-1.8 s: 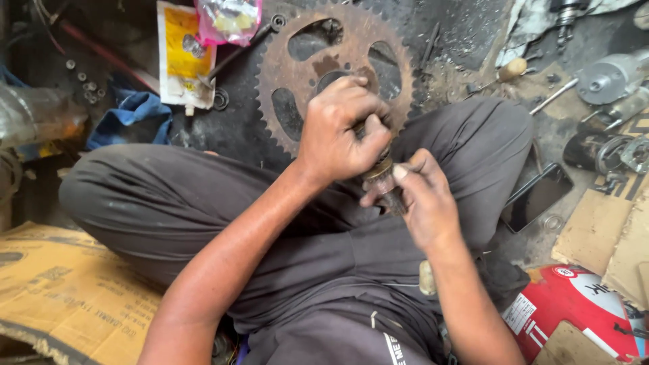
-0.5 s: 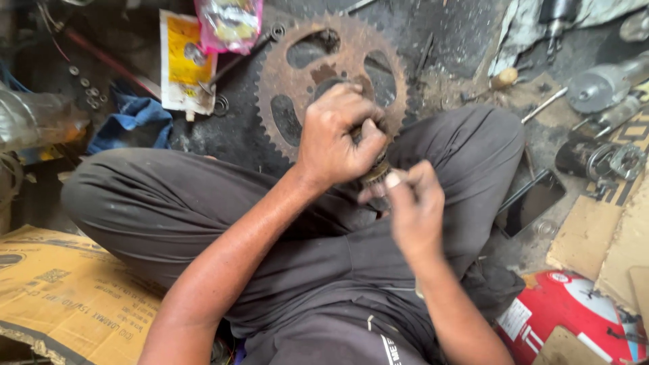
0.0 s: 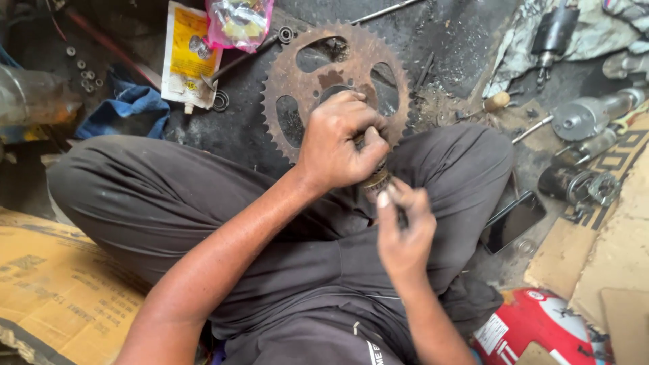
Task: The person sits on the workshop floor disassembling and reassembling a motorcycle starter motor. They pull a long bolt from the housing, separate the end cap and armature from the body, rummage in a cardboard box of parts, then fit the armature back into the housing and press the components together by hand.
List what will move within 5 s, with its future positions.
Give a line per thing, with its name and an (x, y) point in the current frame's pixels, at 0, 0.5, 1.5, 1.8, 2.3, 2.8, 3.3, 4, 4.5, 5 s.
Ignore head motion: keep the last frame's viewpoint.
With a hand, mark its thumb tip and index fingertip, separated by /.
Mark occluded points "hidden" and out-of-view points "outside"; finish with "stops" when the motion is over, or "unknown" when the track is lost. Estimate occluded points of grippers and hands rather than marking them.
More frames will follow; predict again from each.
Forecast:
left hand: (374, 134)/(378, 130) (384, 133)/(386, 129) stops
right hand: (387, 191)/(397, 189) (378, 201)/(384, 197) (394, 175)/(399, 182) (386, 188)/(392, 181) (407, 186)/(408, 182) (408, 194)/(411, 184) (389, 201)/(403, 204) (397, 192)/(409, 198) (396, 194)/(409, 200) (401, 188)/(411, 193)

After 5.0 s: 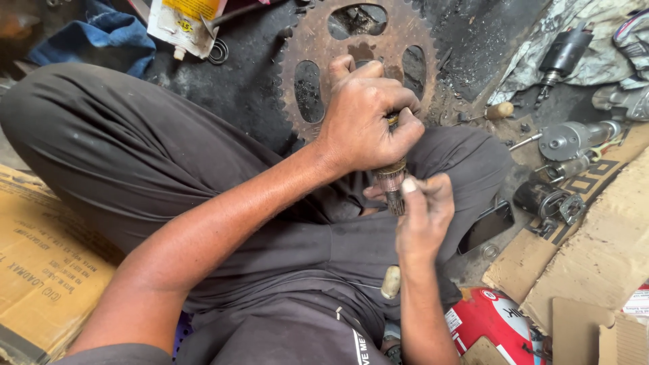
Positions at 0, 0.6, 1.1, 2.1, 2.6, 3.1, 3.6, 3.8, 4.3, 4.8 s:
starter motor armature: (386, 151) (387, 149) (387, 147) (369, 150) (371, 157) (371, 159) (373, 157) stops
left hand: (406, 119)/(408, 116) (406, 117)/(407, 116) (406, 117)/(407, 114) (392, 129)/(390, 128) (388, 134)/(388, 133) stops
right hand: (404, 182)/(413, 188) (390, 189)/(399, 192) (392, 184)/(401, 188) (380, 188)/(390, 193) (390, 185)/(392, 190) (393, 181)/(394, 189) (383, 191)/(389, 196) (388, 183)/(391, 187) (395, 180)/(390, 184) (392, 179)/(394, 186)

